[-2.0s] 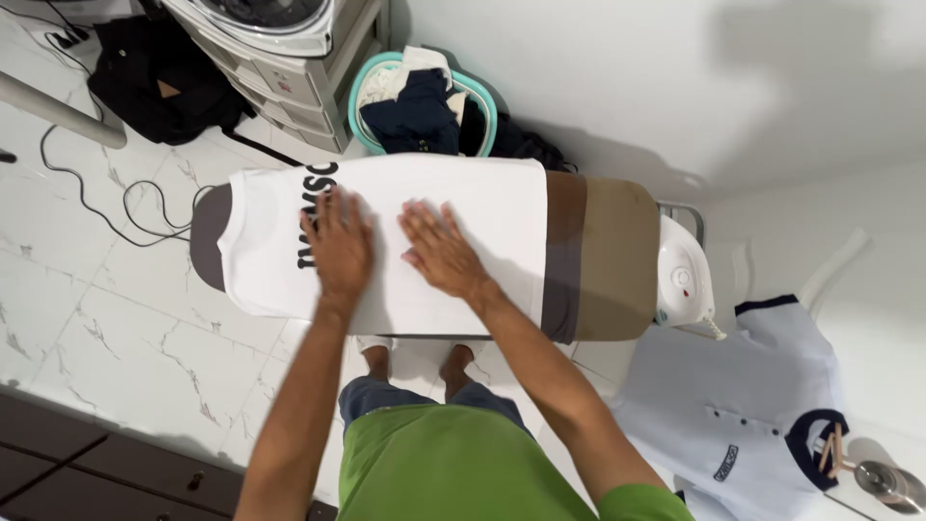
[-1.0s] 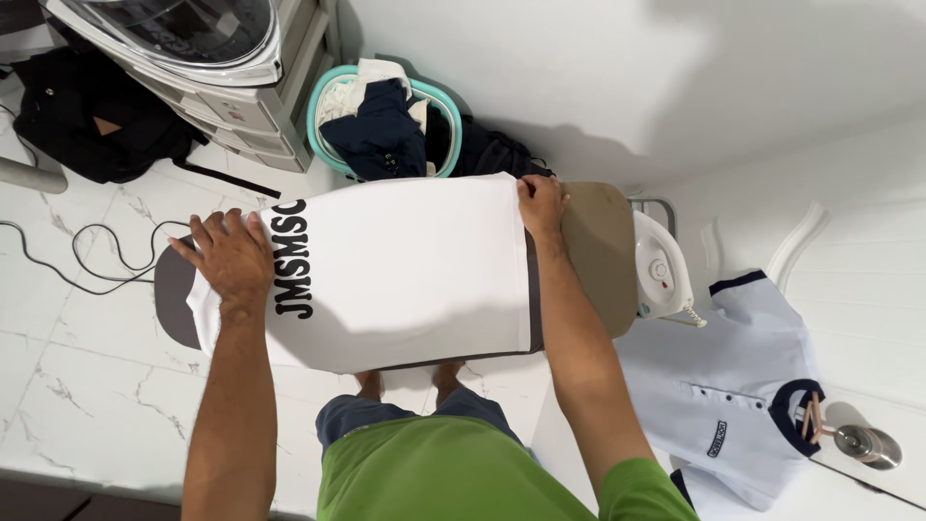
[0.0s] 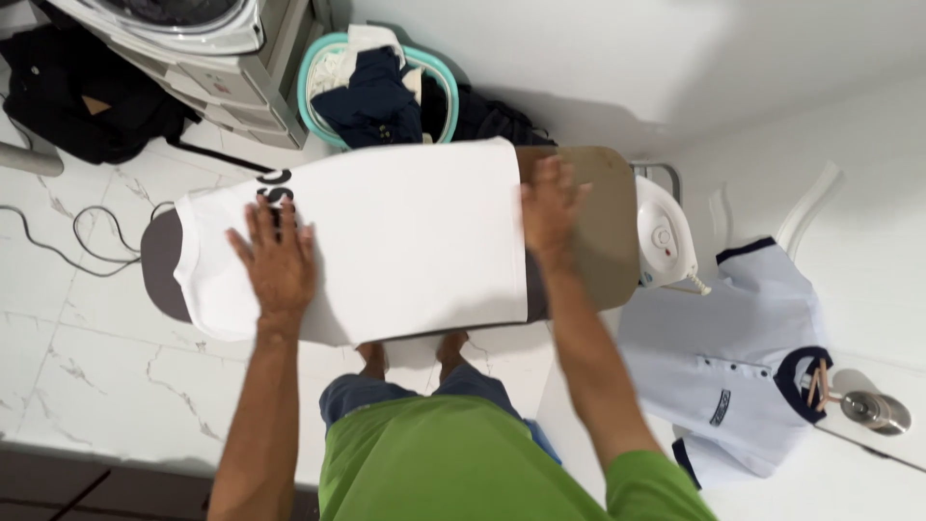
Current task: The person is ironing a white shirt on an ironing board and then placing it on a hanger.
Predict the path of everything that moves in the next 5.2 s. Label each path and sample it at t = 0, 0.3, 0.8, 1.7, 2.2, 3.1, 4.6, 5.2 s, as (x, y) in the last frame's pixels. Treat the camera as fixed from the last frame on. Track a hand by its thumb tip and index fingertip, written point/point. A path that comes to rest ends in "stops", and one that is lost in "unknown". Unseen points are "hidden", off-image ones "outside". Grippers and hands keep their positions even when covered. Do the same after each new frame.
white T-shirt with black JMSMSC lettering: (369, 243) (368, 240) (372, 249) (380, 262) (372, 260) (377, 249) stops
white clothes iron: (663, 236) (663, 236) (663, 236) (663, 236) (663, 236) (716, 298) (447, 351) (571, 312)
left hand: (311, 226)/(287, 198) (270, 252)/(242, 226) (344, 284)/(334, 250) (200, 216)/(196, 226) (285, 230)/(259, 209) (462, 297)/(454, 268) (357, 322)/(351, 277) (371, 314)/(367, 283)
right hand: (522, 187)/(547, 158) (480, 258)/(488, 229) (463, 274)/(468, 242) (502, 148)/(514, 157) (552, 164)/(565, 148) (695, 292)/(711, 285) (446, 348)/(460, 315) (569, 282)/(591, 274)

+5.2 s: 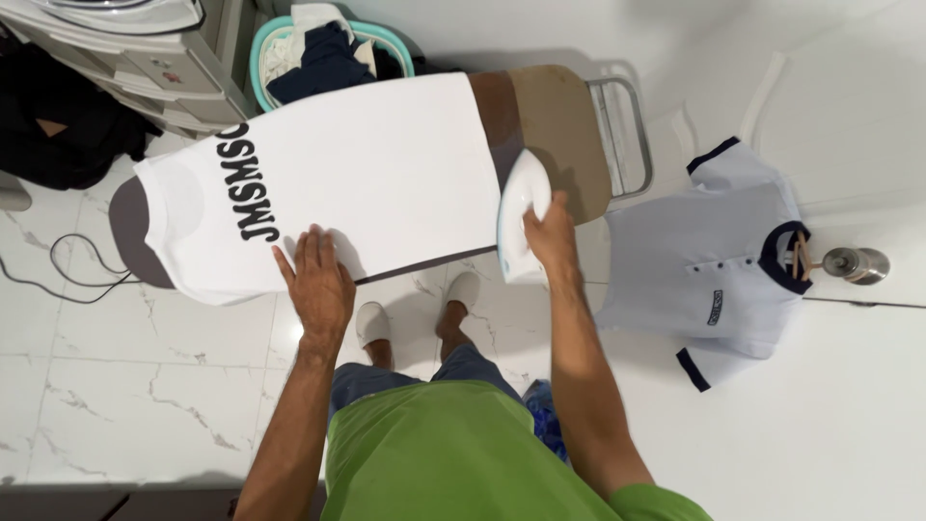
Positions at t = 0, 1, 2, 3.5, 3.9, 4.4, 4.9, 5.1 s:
white T-shirt with black JMSMSC lettering: (326, 185) (326, 185) (326, 185) (316, 198) (318, 192) (312, 191) stops
white clothes iron: (524, 217) (517, 142) (499, 138) (443, 166) (439, 126) (442, 108) (453, 143) (454, 105)
left hand: (335, 265)/(324, 233) (369, 228)/(353, 196) (334, 211)/(324, 192) (393, 103)/(387, 103) (388, 97)/(382, 99) stops
right hand: (528, 205)/(549, 196) (515, 141)/(537, 124) (493, 141)/(504, 123) (452, 193)/(466, 177) (444, 160)/(459, 142) (443, 138)/(465, 117) (453, 173)/(470, 157) (456, 120)/(472, 108)

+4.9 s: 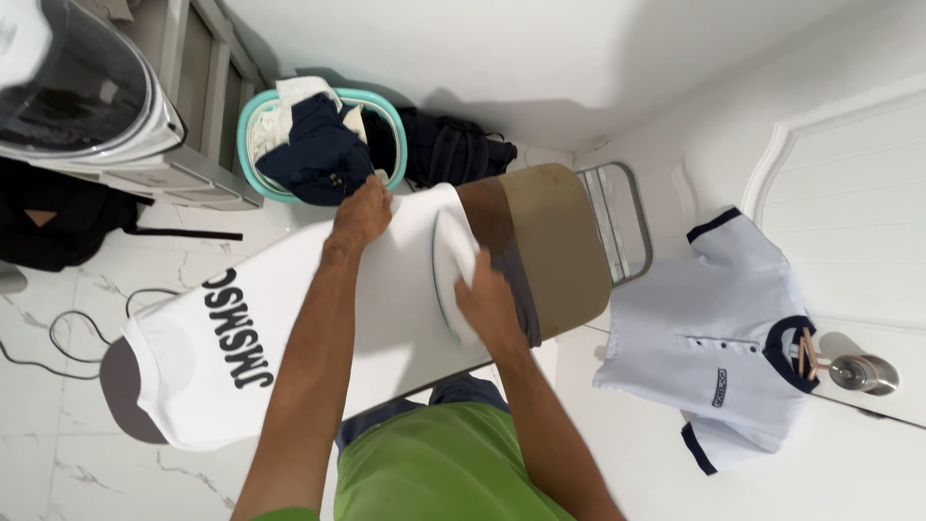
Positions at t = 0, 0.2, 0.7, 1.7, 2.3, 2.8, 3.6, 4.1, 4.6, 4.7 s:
white T-shirt with black JMSMSC lettering: (321, 313) (317, 322) (336, 330) (324, 339) (319, 346) (313, 340) (318, 323) (314, 323) (322, 321) (324, 314)
white clothes iron: (459, 272) (458, 234) (463, 315) (363, 357) (468, 283) (467, 316) (403, 303) (422, 322) (410, 319) (407, 307)
left hand: (387, 197)/(381, 196) (383, 197)/(377, 198) (175, 331)/(139, 330) (168, 339)/(165, 351) (173, 341)/(160, 349) (328, 230)/(325, 220) (326, 216)/(320, 218) (355, 219)/(346, 218) (349, 209)/(341, 210) (351, 207)/(342, 207)
right hand: (461, 279)/(476, 258) (460, 225)/(475, 209) (472, 333)/(480, 308) (372, 366)/(375, 329) (470, 280)/(485, 266) (474, 325)/(484, 310) (410, 312)/(415, 287) (429, 335)/(436, 308) (419, 329)/(422, 296) (417, 327)/(424, 295)

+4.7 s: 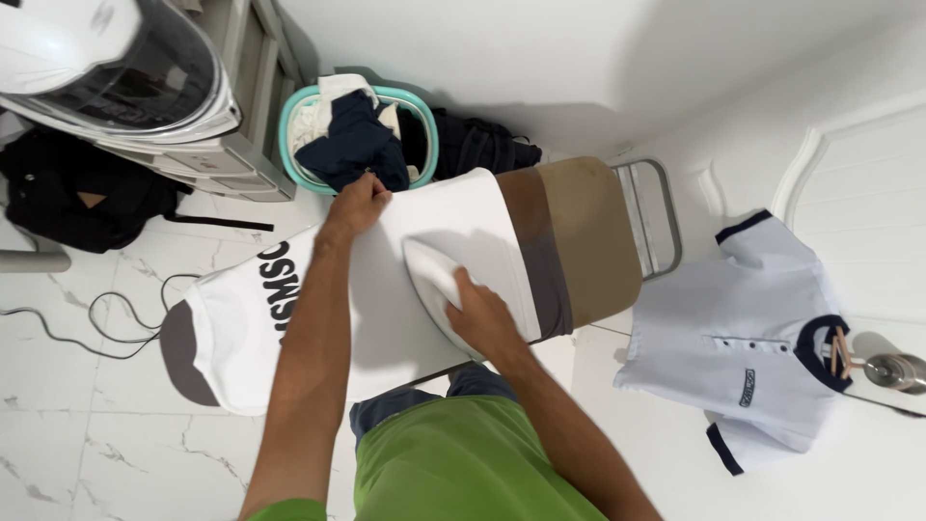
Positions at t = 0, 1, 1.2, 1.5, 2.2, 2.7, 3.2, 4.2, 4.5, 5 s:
white T-shirt with black JMSMSC lettering: (362, 289) (365, 312) (364, 310) (365, 306) (371, 295) (385, 292) (382, 297) (373, 297) stops
white clothes iron: (440, 289) (480, 300) (485, 273) (507, 225) (543, 305) (528, 303) (416, 323) (667, 295) (680, 263) (651, 226)
left hand: (386, 194)/(377, 194) (433, 202)/(424, 204) (433, 197)/(424, 198) (426, 197)/(417, 199) (203, 331)/(177, 340) (212, 320)/(208, 326) (218, 307)/(196, 300) (272, 313)/(250, 298) (425, 295)/(417, 274) (381, 330)/(366, 317)
right hand: (449, 309)/(456, 279) (485, 315)/(500, 293) (490, 285)/(508, 261) (511, 222)/(531, 208) (548, 313)/(557, 296) (530, 300)/(544, 282) (421, 330)/(429, 301) (671, 296)/(693, 283) (688, 258)/(704, 246) (658, 222)/(664, 205)

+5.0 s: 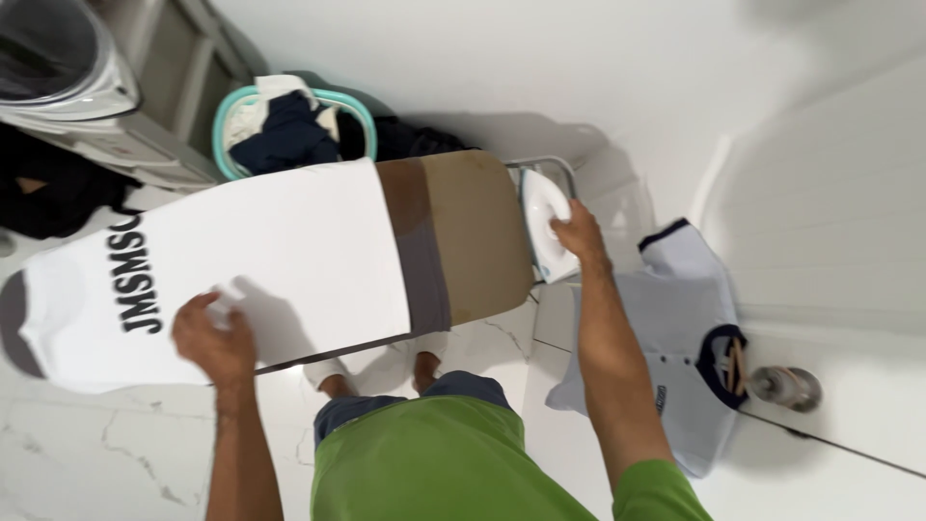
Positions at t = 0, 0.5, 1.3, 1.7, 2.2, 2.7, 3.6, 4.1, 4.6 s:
white T-shirt with black JMSMSC lettering: (231, 275) (261, 270) (251, 276) (251, 281) (253, 278) (266, 281) stops
left hand: (235, 313)/(216, 298) (124, 351)/(78, 357) (80, 371)/(82, 378) (86, 401)/(91, 377) (100, 356)/(104, 352) (117, 377)/(126, 371) (84, 253)/(85, 250) (161, 222)/(157, 197) (200, 203)/(192, 207)
right hand: (552, 221)/(563, 205) (441, 291)/(445, 290) (424, 307)/(431, 314) (447, 338)/(455, 341) (426, 316)/(433, 313) (457, 327)/(453, 323) (402, 169)/(409, 172) (399, 185)/(406, 178) (401, 176)/(409, 177)

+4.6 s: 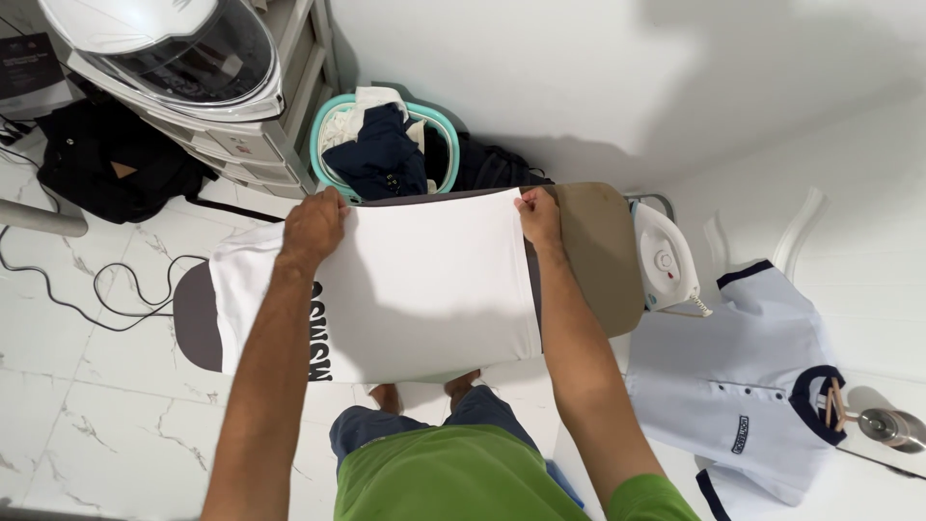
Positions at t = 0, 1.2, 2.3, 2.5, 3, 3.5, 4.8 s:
white T-shirt with black JMSMSC lettering: (388, 289) (388, 295) (373, 285) (394, 289) (407, 300) (395, 302) (395, 284)
left hand: (348, 209)/(338, 211) (508, 207)/(509, 188) (420, 213)/(421, 194) (254, 254)/(231, 241) (248, 268)/(237, 275) (234, 325)/(228, 329) (247, 303)/(226, 307)
right hand: (516, 198)/(523, 200) (527, 325)/(532, 321) (540, 295)/(548, 291) (529, 235)/(537, 226) (520, 194)/(526, 195) (531, 254)/(539, 249) (545, 333)/(545, 326)

